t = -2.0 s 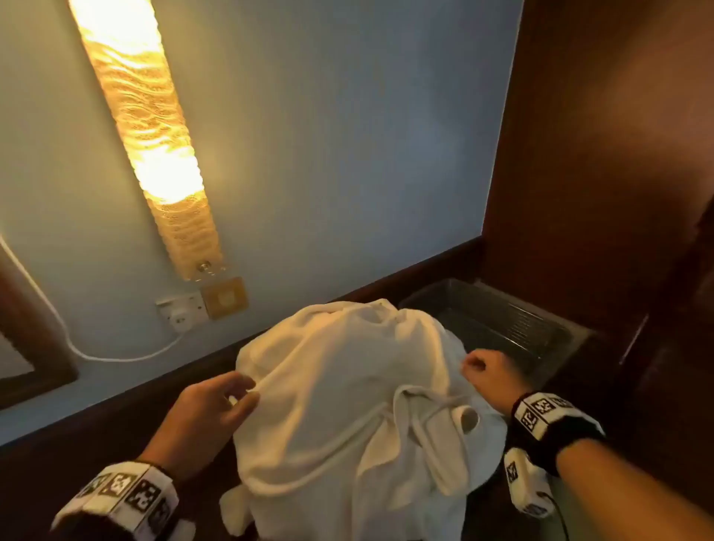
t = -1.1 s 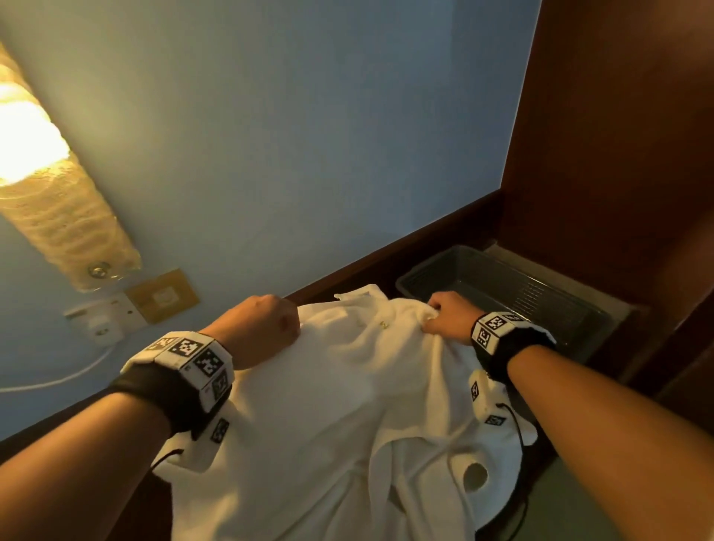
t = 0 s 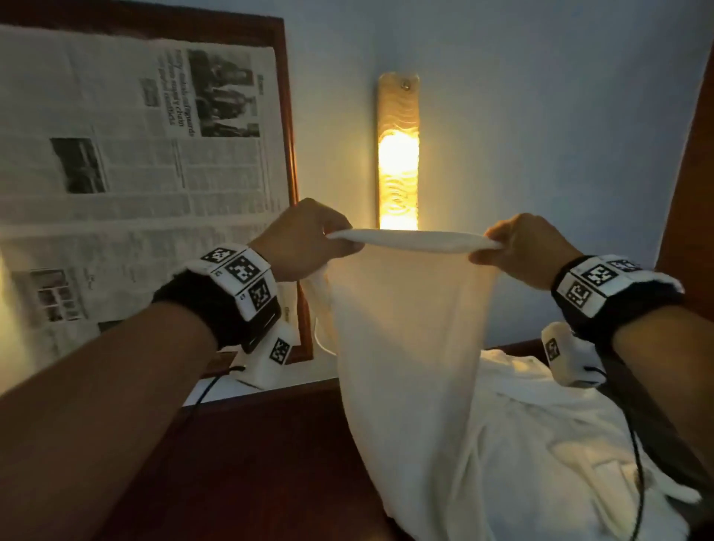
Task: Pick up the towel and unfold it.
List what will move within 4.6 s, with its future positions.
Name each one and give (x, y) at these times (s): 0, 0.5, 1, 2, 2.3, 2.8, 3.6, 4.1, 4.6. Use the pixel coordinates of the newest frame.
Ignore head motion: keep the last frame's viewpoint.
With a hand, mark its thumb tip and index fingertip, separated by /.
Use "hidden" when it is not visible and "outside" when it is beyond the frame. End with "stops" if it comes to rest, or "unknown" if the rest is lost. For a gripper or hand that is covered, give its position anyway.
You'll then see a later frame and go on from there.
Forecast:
white towel: (411, 368) (288, 330) (371, 402) (521, 486) (460, 493) outside outside outside outside
left hand: (361, 242)/(353, 253) (186, 167)/(184, 196) (309, 205)/(318, 225) (437, 292)/(449, 324) (357, 251)/(391, 278) (292, 321)/(327, 325) (207, 328)/(238, 389) (214, 373)/(270, 388) (142, 375)/(184, 446)
right hand: (469, 257)/(482, 259) (332, 151)/(331, 156) (334, 219)/(331, 224) (455, 274)/(452, 279) (458, 407)/(475, 427) (332, 319)/(325, 334) (454, 458)/(462, 468) (281, 375)/(304, 376) outside

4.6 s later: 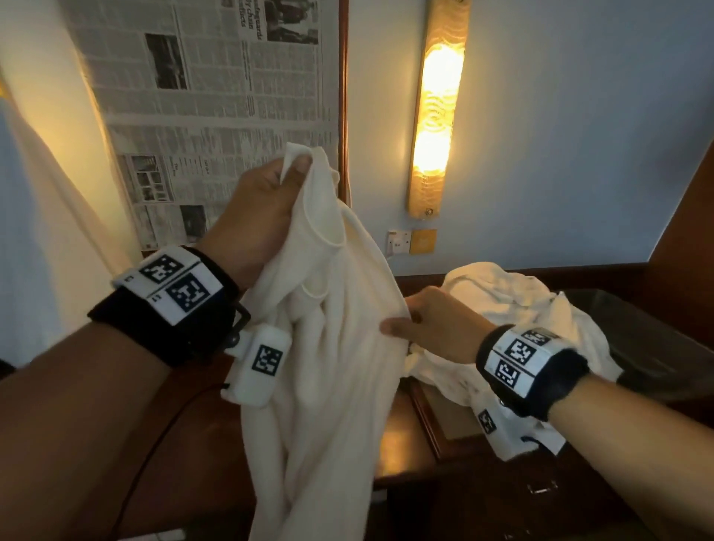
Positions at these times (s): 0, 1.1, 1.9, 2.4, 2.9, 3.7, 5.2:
white towel: (329, 368) (347, 369) (341, 391) (361, 392) (358, 253) (345, 259) (318, 346)
left hand: (315, 157)/(339, 187) (313, 192)/(320, 228) (321, 212)/(325, 225) (308, 147)/(316, 158) (315, 32)/(323, 36) (343, 44)/(311, 69) (331, 132)/(338, 159)
right hand: (378, 324)/(400, 340) (423, 310)/(438, 321) (393, 287)/(400, 294) (412, 141)/(395, 150) (356, 7)/(349, 7) (352, 43)/(332, 53) (339, 174)/(340, 182)

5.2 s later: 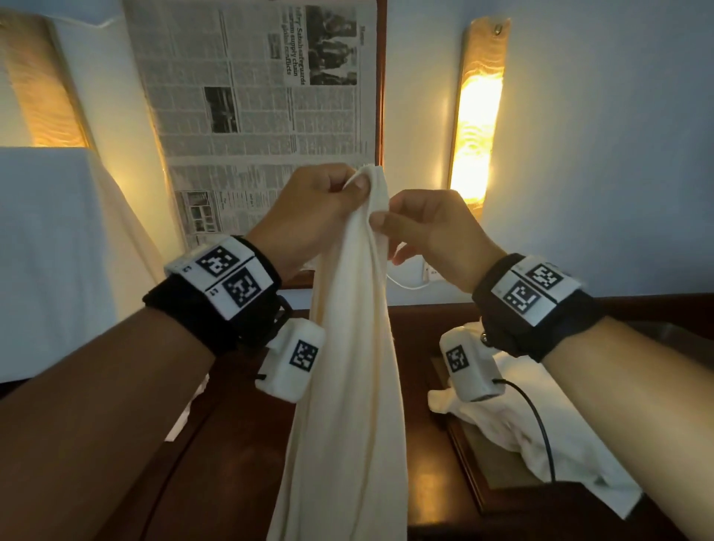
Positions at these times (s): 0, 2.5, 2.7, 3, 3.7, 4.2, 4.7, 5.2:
white towel: (351, 390) (388, 420) (429, 454) (467, 485) (524, 418) (514, 402) (488, 379) (507, 379)
right hand: (375, 216)/(376, 223) outside (575, 502)/(568, 509) (502, 344)/(493, 325) (510, 193)/(496, 196) (523, 163)/(504, 163) (518, 161)/(499, 162) (533, 166)/(510, 167)

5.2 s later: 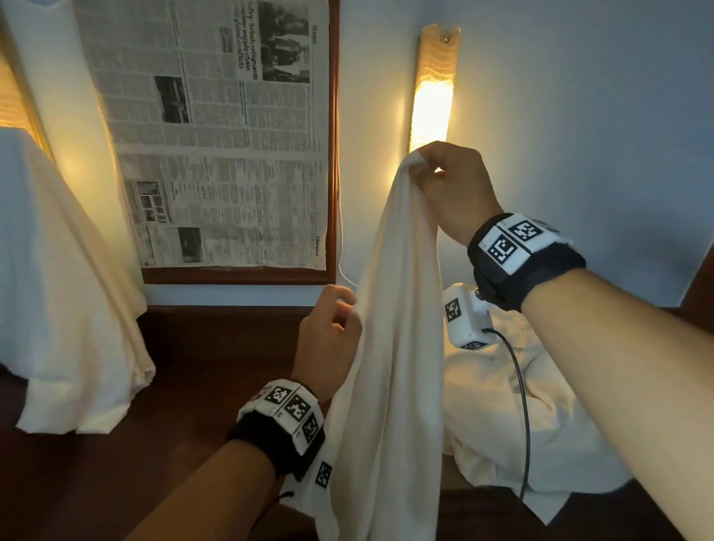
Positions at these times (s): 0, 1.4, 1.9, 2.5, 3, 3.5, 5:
white towel: (390, 374) (331, 347) (295, 345) (295, 345) (260, 400) (261, 374) (331, 440)
left hand: (353, 313)/(356, 309) (310, 293)/(310, 291) (271, 287)/(265, 285) (254, 297)/(251, 293) (270, 263)/(271, 276) (215, 340)/(217, 352) (195, 421)/(202, 434)
right hand: (422, 165)/(403, 165) (363, 151)/(352, 150) (357, 158)/(346, 160) (354, 162)/(340, 161) (277, 285)/(269, 283) (297, 225)/(286, 217) (393, 290)/(385, 285)

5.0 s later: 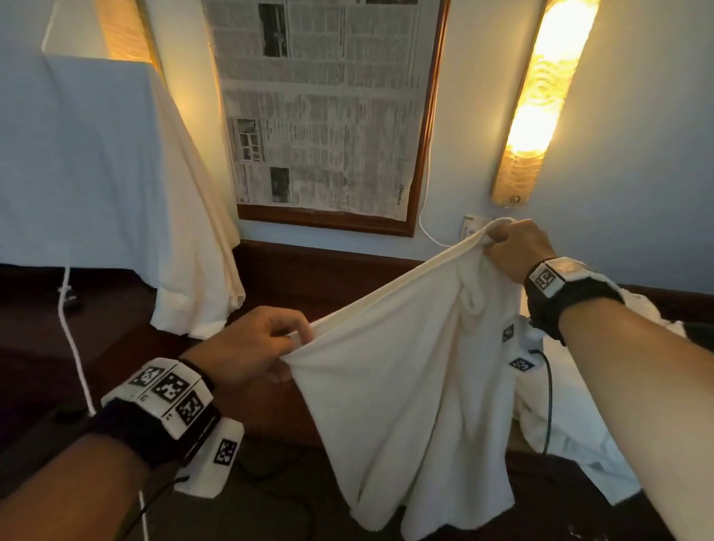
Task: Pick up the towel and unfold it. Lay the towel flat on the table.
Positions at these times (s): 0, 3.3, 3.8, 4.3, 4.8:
white towel: (418, 379) (322, 341) (321, 366) (316, 364) (314, 362)
left hand: (303, 340)/(310, 351) (259, 262)/(254, 268) (281, 339)/(270, 322) (282, 334)/(272, 316) (274, 364)/(263, 341)
right hand: (493, 245)/(483, 240) (420, 287)/(431, 285) (369, 359)/(386, 341) (378, 351)/(391, 334) (370, 399)/(392, 368)

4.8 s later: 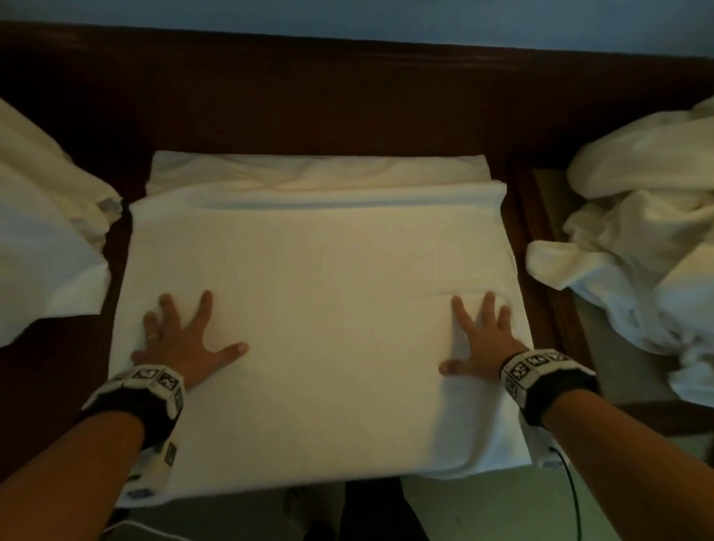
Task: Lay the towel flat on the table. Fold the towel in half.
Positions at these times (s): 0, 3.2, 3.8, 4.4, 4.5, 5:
white towel: (321, 318) (285, 301) (284, 313) (304, 315) (304, 317) (319, 327)
left hand: (248, 344)/(205, 291) (188, 390)/(155, 369) (192, 398)/(156, 372) (214, 418)/(172, 377) (241, 458)/(212, 392) outside/(214, 460)
right hand: (437, 369)/(457, 296) (497, 408)/(505, 401) (354, 363)/(365, 364) (516, 441)/(530, 421) (449, 466)/(463, 405) (510, 480)/(472, 429)

